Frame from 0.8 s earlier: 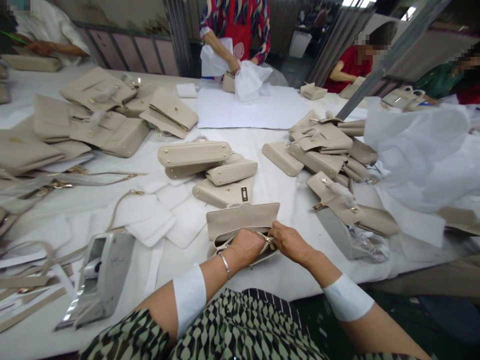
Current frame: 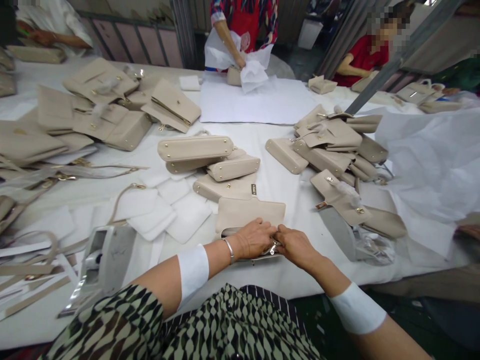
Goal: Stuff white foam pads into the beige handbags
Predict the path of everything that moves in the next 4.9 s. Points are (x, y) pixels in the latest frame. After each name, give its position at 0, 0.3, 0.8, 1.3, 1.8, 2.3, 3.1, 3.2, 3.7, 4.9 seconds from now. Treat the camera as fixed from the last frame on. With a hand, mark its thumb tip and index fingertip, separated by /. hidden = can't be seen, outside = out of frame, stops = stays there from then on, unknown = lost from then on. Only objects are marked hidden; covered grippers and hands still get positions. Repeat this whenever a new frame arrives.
left hand: (272, 246)/(267, 245) (265, 242)/(265, 243) (264, 241)/(259, 238) (260, 244)/(259, 244) (257, 244)/(257, 246) (267, 245)/(276, 238) (274, 254)/(273, 248) (274, 257)/(272, 253) (256, 253)/(253, 255) (209, 235)/(206, 237)
right hand: (278, 244)/(279, 244) (275, 246)/(274, 245) (275, 246)/(269, 243) (280, 248)/(274, 245) (279, 253)/(273, 243) (276, 253)/(276, 252) (279, 253)/(279, 254) (279, 252)/(279, 253) (277, 257)/(277, 259) (261, 257)/(262, 251)

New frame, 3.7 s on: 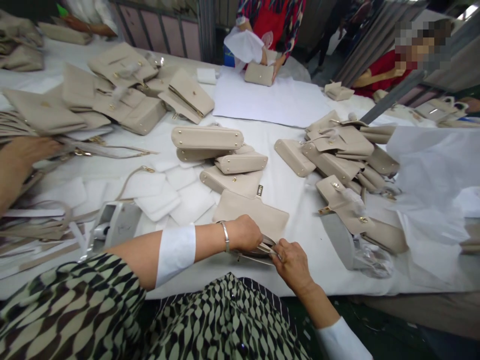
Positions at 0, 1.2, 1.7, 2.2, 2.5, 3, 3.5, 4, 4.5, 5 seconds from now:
beige handbag with flap: (251, 222) (234, 228) hidden hidden hidden hidden (363, 171) stops
beige handbag with flap: (207, 137) (207, 137) (207, 137) (207, 137) (207, 137) (207, 137) (207, 137) (210, 142) (241, 234) (244, 216)
left hand: (255, 244)/(252, 245) (212, 220)/(209, 223) (206, 221)/(206, 224) (202, 218)/(204, 218) (194, 215)/(197, 215) (189, 196)/(190, 193) (186, 119)/(176, 120) (184, 154)/(176, 142) (216, 218)/(214, 205) (205, 201)/(210, 194)
right hand: (274, 251)/(274, 253) (259, 249)/(261, 243) unknown

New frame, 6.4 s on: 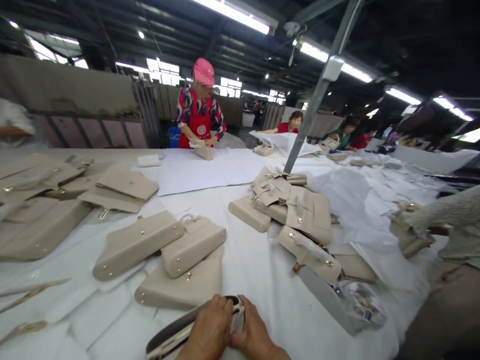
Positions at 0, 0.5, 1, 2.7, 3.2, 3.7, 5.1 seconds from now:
beige handbag with flap: (191, 332) (186, 325) outside outside outside outside outside
left hand: (226, 317)/(233, 310) (228, 322)/(231, 316) (188, 327)/(187, 330) outside (165, 348)/(166, 347) outside outside
right hand: (230, 342)/(236, 294) (226, 334)/(225, 297) (229, 328)/(215, 309) outside outside outside (192, 343)/(188, 338)

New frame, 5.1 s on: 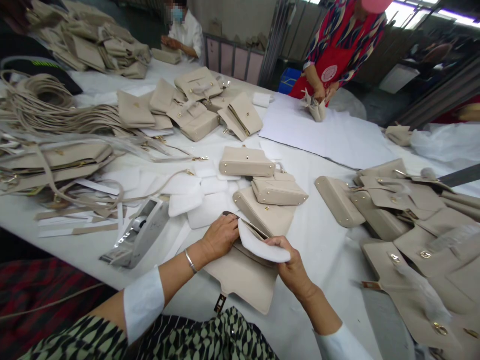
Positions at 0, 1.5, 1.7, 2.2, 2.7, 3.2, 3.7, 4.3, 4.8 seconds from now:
beige handbag with flap: (244, 268) (239, 281) (239, 281) (239, 281) (234, 291) (235, 282) (238, 277) (235, 278) (232, 277)
white foam pad: (263, 246) (264, 233) (267, 246) (256, 298) (256, 262) (257, 243) (254, 232) (248, 244) (280, 245)
left hand: (238, 233)/(240, 234) (252, 256)/(263, 217) (255, 265)/(267, 225) (244, 299)/(251, 288) (226, 255)/(230, 255) (231, 251)/(231, 254) (233, 248)/(233, 253) (231, 244)/(232, 249) (227, 246)/(229, 250)
right hand: (275, 250)/(273, 244) (269, 236)/(262, 226) (271, 256)/(262, 246) (266, 311)/(261, 283) (267, 270)/(269, 260) (267, 240)/(272, 241) (264, 227)/(269, 224) (259, 256)/(253, 241) (280, 254)/(285, 237)

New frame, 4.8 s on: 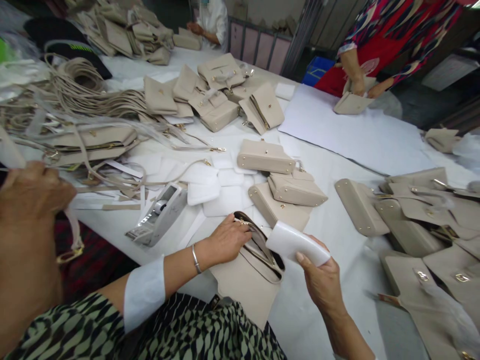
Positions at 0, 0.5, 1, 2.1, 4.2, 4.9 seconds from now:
beige handbag with flap: (249, 270) (245, 277) (247, 277) (249, 266) (241, 279) (244, 282)
white foam pad: (296, 245) (265, 251) (260, 248) (259, 240) hidden (266, 242)
left hand: (242, 239)/(244, 243) (239, 240)/(240, 245) (245, 240)/(245, 244) (246, 238)/(246, 240) (250, 245)/(250, 246) (243, 230)/(250, 227)
right hand: (297, 254)/(302, 237) (274, 265)/(268, 245) (278, 259)/(268, 247) (272, 245)/(263, 236) unknown

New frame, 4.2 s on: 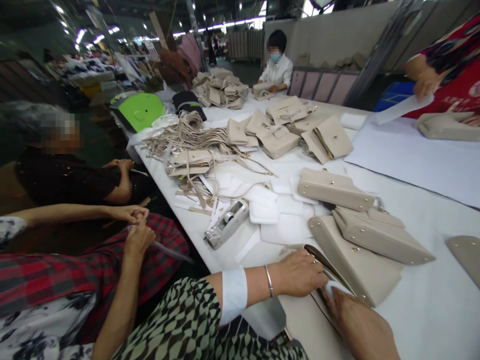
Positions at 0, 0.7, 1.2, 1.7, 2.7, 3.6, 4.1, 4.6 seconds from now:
beige handbag with flap: (319, 315) (315, 322) (318, 324) (321, 328) (329, 337) (332, 337) (332, 344) (329, 337)
white foam pad: hidden (338, 287) (329, 279) (326, 279) (334, 287) (332, 286) stops
left hand: (320, 283)/(319, 284) (310, 263)/(318, 263) (314, 260)/(315, 265) (312, 261)/(315, 265) (320, 269)/(320, 272) (322, 266)/(320, 269) (313, 268)/(311, 271) (315, 265)/(313, 269)

